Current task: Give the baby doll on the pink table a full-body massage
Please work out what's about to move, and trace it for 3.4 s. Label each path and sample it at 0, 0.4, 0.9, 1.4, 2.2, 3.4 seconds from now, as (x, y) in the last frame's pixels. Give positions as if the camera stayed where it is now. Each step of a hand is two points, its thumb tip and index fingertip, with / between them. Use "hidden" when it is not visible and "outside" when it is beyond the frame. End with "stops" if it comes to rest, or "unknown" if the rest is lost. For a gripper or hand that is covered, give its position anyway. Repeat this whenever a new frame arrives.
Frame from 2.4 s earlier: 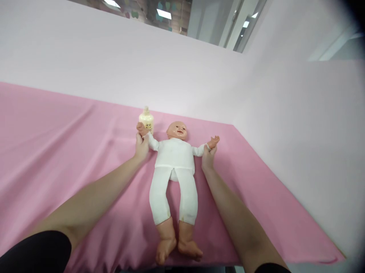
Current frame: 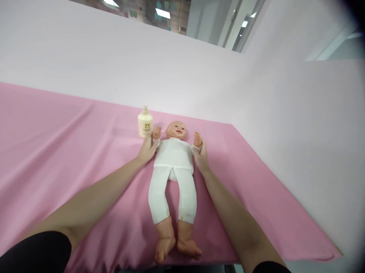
left hand: (158, 140)/(157, 131) (142, 135)/(139, 133) (165, 146)/(167, 137) (155, 137)/(153, 131) (166, 148)/(169, 138) (163, 144)/(164, 135)
right hand: (194, 147)/(199, 136) (208, 147)/(214, 142) (188, 151)/(188, 140) (199, 145)/(206, 136) (189, 154)/(184, 144) (189, 154)/(185, 144)

